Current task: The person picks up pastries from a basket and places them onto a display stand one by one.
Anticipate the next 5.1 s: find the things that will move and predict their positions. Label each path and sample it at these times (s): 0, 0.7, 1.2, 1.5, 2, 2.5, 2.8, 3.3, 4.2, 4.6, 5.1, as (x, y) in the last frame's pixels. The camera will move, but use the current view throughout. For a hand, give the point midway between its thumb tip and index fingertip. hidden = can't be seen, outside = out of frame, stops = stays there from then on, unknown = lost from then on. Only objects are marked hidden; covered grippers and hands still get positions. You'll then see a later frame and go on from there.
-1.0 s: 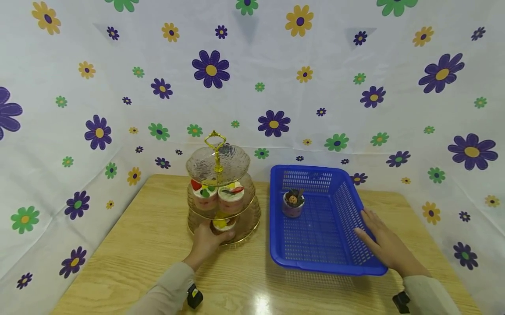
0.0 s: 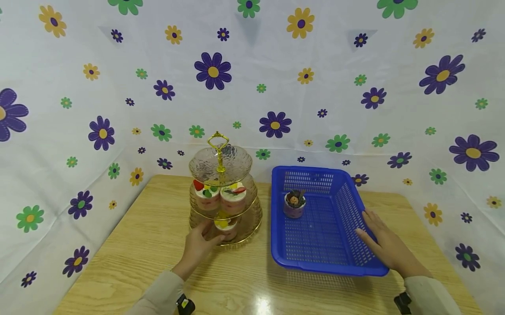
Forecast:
pink pastry cup with chocolate and cookie topping: (294, 204) (294, 204) (294, 204) (294, 204) (296, 200) (296, 201) (296, 201) (296, 203) (301, 197) (308, 190) (307, 184)
left hand: (222, 225) (249, 230) (292, 189) (298, 183) (296, 192) (295, 196) (295, 198) (294, 202) (302, 197) (310, 188) (309, 181)

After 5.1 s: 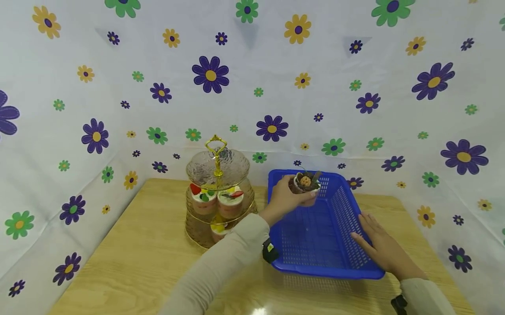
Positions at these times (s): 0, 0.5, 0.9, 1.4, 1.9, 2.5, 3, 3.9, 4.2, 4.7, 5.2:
pink pastry cup with chocolate and cookie topping: (305, 187) (289, 199) (270, 215) (242, 242) (208, 255) (189, 242) (190, 237) (195, 236) (196, 235) (200, 234) (203, 233)
left hand: (306, 184) (288, 195) (270, 213) (244, 239) (212, 250) (191, 238) (193, 233) (199, 233) (200, 232) (205, 231) (206, 232)

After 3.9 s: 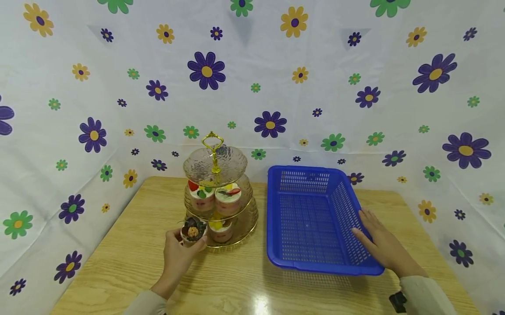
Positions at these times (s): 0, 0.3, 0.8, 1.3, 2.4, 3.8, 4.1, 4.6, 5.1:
pink pastry cup with chocolate and cookie topping: (194, 234) (195, 232) (199, 232) (201, 231) (196, 233) (198, 226) (202, 225) stops
left hand: (198, 230) (199, 230) (204, 229) (205, 230) (199, 228) (204, 222) (208, 220) (207, 218) (211, 218)

